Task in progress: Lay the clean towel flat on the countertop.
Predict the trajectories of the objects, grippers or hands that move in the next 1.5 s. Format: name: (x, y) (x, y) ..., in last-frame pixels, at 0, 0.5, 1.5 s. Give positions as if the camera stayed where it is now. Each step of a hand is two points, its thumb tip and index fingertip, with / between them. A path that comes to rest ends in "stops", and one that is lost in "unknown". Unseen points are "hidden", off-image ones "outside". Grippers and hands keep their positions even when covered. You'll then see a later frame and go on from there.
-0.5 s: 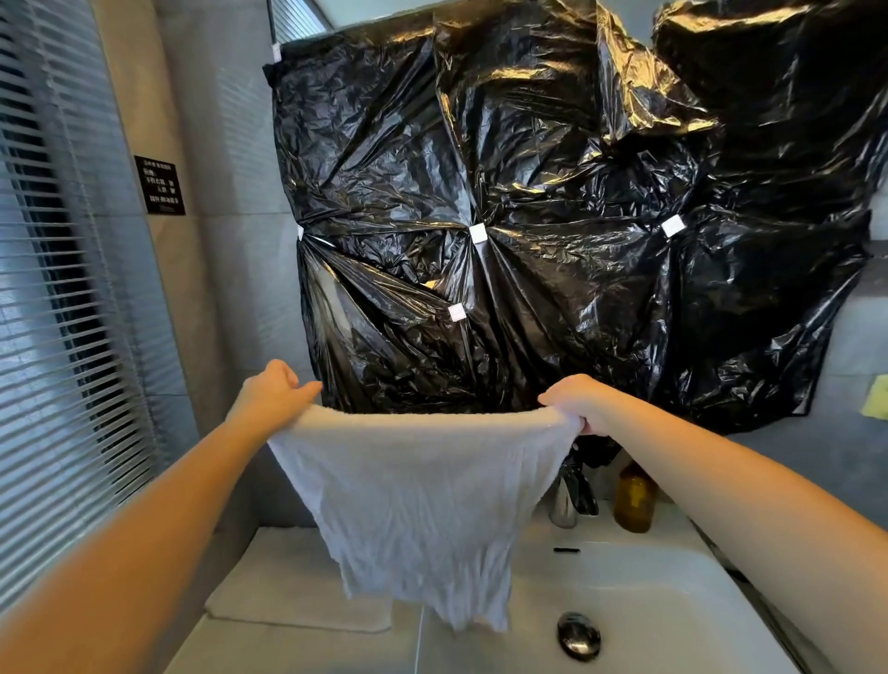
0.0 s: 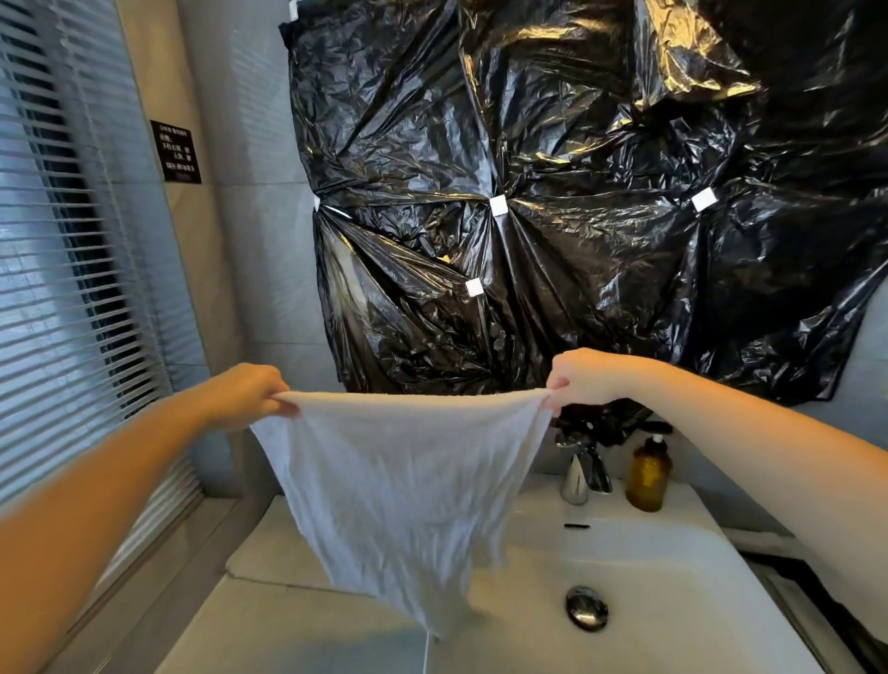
white towel: (409, 489) (333, 479) (272, 673)
left hand: (297, 410)/(283, 417) (209, 393)/(193, 418) (169, 663)/(165, 665)
right hand: (539, 401)/(567, 411) (469, 374)/(456, 376) outside

